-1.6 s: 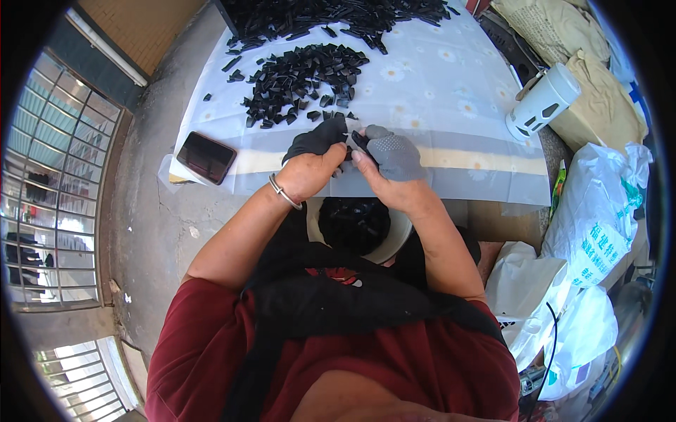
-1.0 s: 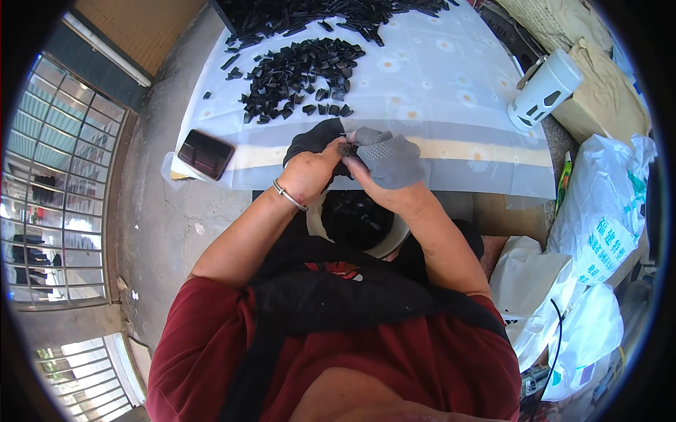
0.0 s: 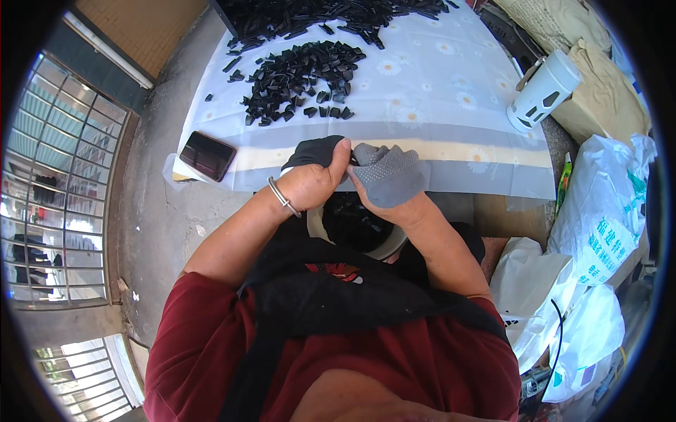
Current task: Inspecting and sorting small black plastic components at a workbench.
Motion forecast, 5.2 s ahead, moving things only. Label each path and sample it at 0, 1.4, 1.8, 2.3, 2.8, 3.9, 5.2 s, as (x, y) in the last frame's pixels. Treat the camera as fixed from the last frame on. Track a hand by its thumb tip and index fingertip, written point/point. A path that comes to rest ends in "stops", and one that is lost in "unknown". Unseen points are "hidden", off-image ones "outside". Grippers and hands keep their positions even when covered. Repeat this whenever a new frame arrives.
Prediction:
bunch of long black plastic parts: (363, 15) (363, 15) (366, 26) (366, 33) (393, 60) (396, 67) (400, 71)
long black plastic clip: hidden hidden hidden hidden hidden (407, 134) (378, 133)
left hand: (350, 143)/(346, 161) (273, 14)/(257, 11) outside outside/(317, 3) (383, 13)/(380, 26) (350, 82)/(351, 79) (298, 110)/(304, 95)
right hand: (349, 172)/(358, 159) (423, 4)/(434, 5) outside outside (393, 5)/(393, 21) (436, 89)/(437, 84) (389, 146)/(390, 129)

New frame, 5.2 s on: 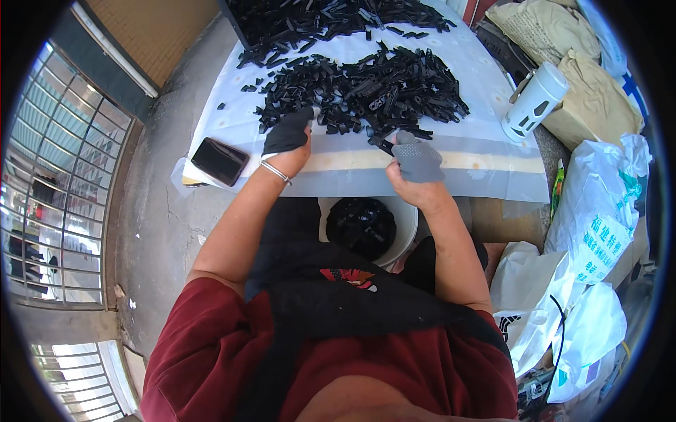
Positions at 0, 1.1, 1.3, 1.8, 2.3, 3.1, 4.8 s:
long black plastic clip: (384, 146) (348, 179) (358, 172) (360, 169) (354, 185) hidden hidden
long black plastic clip: hidden hidden hidden (378, 136) (378, 136) (380, 137) (367, 166)
left hand: (308, 124)/(314, 110) (341, 174)/(355, 138) (350, 174)/(354, 161) (331, 148)/(341, 171) (349, 171)/(347, 182) (332, 145)/(329, 137) (346, 173)/(352, 161)
right hand: (394, 158)/(395, 142) (351, 185)/(349, 164) (355, 186)/(359, 171) (368, 178)/(370, 162) (353, 195)/(356, 179) (384, 151)/(390, 143) (372, 169)/(372, 151)

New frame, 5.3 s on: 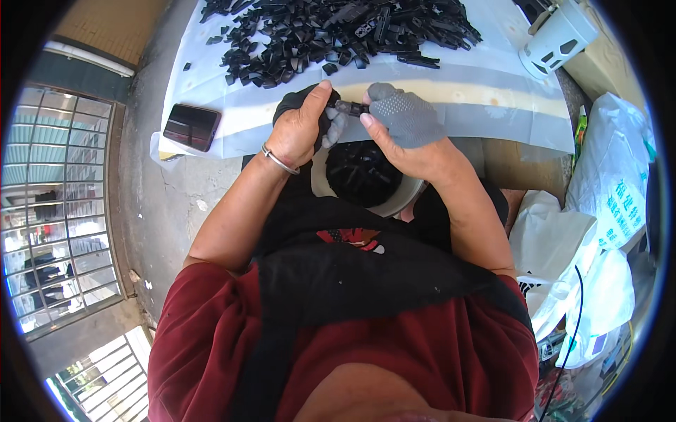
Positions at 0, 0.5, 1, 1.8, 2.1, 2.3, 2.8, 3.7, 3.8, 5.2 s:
long black plastic clip: (354, 108) (350, 102) (354, 106) (344, 125) hidden hidden hidden hidden hidden hidden
long black plastic clip: (420, 61) (420, 61) (420, 61) (420, 61) (409, 55) (395, 62) (356, 99) (346, 116) (346, 116) hidden
long black plastic clip: hidden hidden hidden hidden hidden hidden (398, 49) (398, 49) (398, 49) (348, 109)
left hand: (322, 79)/(344, 99) (331, 82)/(345, 109) (331, 81)/(337, 105) (339, 102)/(325, 114) (329, 62)/(323, 52) (331, 70)/(326, 57) (343, 100)/(349, 102) (344, 99)/(339, 113) (347, 100)/(338, 113) (335, 110)/(335, 111)
right hand: (360, 120)/(367, 97) (360, 117)/(366, 100) (365, 123)/(372, 103) (355, 131)/(360, 111) (414, 65)/(424, 54) (401, 76)/(408, 62) (355, 113)/(361, 97) (349, 128)/(354, 110) (352, 127)/(356, 109) (361, 122)/(362, 101)

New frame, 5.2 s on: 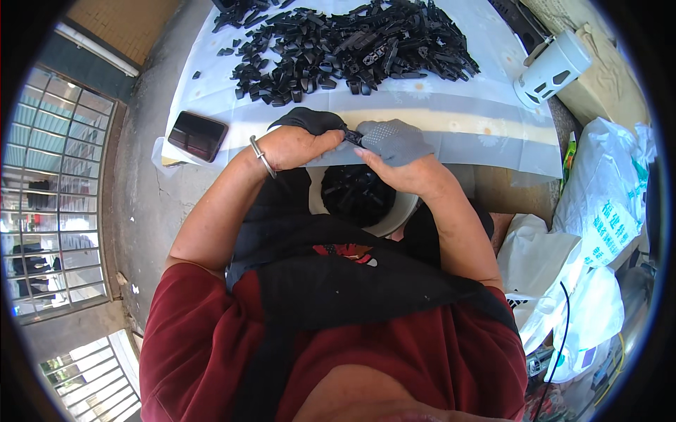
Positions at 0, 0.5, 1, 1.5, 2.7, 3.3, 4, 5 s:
long black plastic clip: (353, 137) (353, 134) (365, 118) (354, 134) hidden hidden hidden hidden
long black plastic clip: (409, 75) (409, 75) (409, 75) (409, 75) (391, 117) (363, 126) (357, 126) hidden
left hand: (339, 136)/(337, 137) (345, 132)/(349, 133) (332, 113)/(340, 129) (342, 123)/(338, 134) (340, 100)/(347, 93) (349, 125)/(349, 94) (337, 104)/(339, 127) (368, 95)/(359, 85)
right hand: (362, 149)/(364, 129) (354, 143)/(355, 123) (370, 128)/(373, 110) (357, 147)/(365, 132) (402, 125)/(396, 108) (360, 135)/(362, 119) (366, 139)/(371, 131) (390, 88)/(401, 83)

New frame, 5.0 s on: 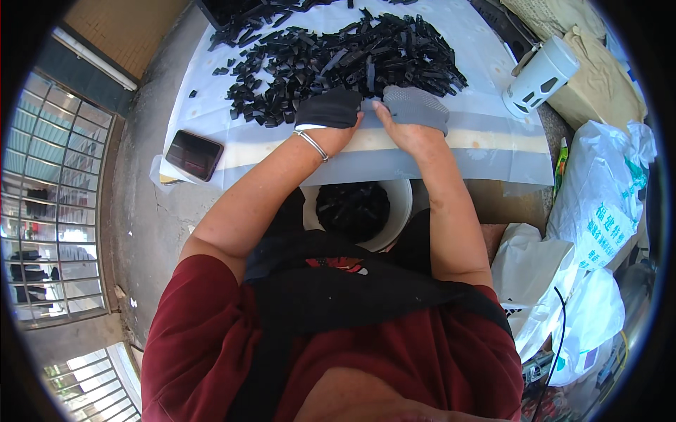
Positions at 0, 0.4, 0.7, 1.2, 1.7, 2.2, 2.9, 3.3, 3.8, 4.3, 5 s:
long black plastic clip: hidden hidden (379, 111) (353, 138) (348, 169) (353, 137) (352, 142) (337, 175) hidden hidden hidden
long black plastic clip: hidden hidden hidden hidden hidden hidden hidden hidden hidden (372, 107) (338, 169)
left hand: (359, 113)/(350, 103) (337, 117)/(334, 99) (332, 127)/(331, 111) (344, 152)/(342, 155) (338, 170)/(339, 168) (326, 119)/(341, 144) (334, 128)/(335, 144) (328, 150)/(318, 151) (329, 116)/(330, 102) (312, 106)/(311, 98) (331, 128)/(348, 149)
right hand: (379, 105)/(391, 100) (381, 119)/(391, 107) (392, 124)/(395, 111) (368, 150)/(363, 131) (348, 174)/(348, 153) (361, 151)/(367, 134) (358, 158)/(366, 143) (355, 143)/(361, 125) (364, 106)/(370, 95) (374, 120)/(380, 96) (348, 169)/(341, 146)

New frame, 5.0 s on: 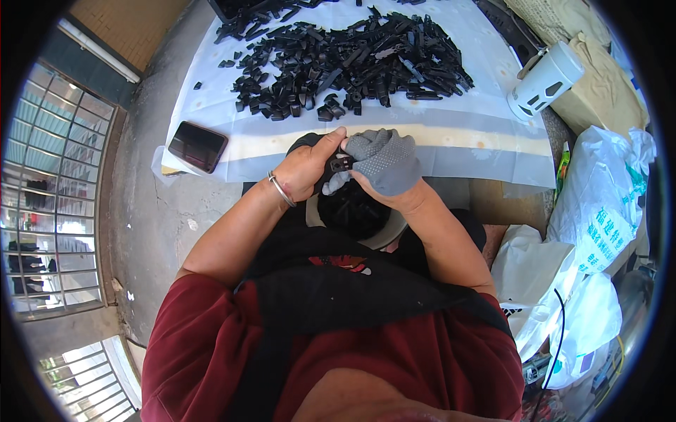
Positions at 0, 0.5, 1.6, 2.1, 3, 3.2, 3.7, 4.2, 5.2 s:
long black plastic clip: (343, 164) (356, 133) (349, 147) (341, 147) (348, 148) (348, 149) (342, 154) (344, 156) hidden
left hand: (338, 123)/(354, 144) (346, 143)/(353, 145) (336, 131)/(334, 144) (329, 130)/(344, 146) (329, 121)/(334, 149) (333, 127)/(334, 149) (325, 128)/(352, 147) (328, 136)/(330, 150) (316, 113)/(319, 106)
right hand: (353, 164)/(347, 141) (351, 150)/(356, 129) (354, 163)/(359, 152) (345, 163)/(351, 148) (355, 162)/(360, 140) (355, 163)/(360, 145) (344, 169)/(350, 150) (352, 169)/(360, 152) (389, 117)/(389, 105)

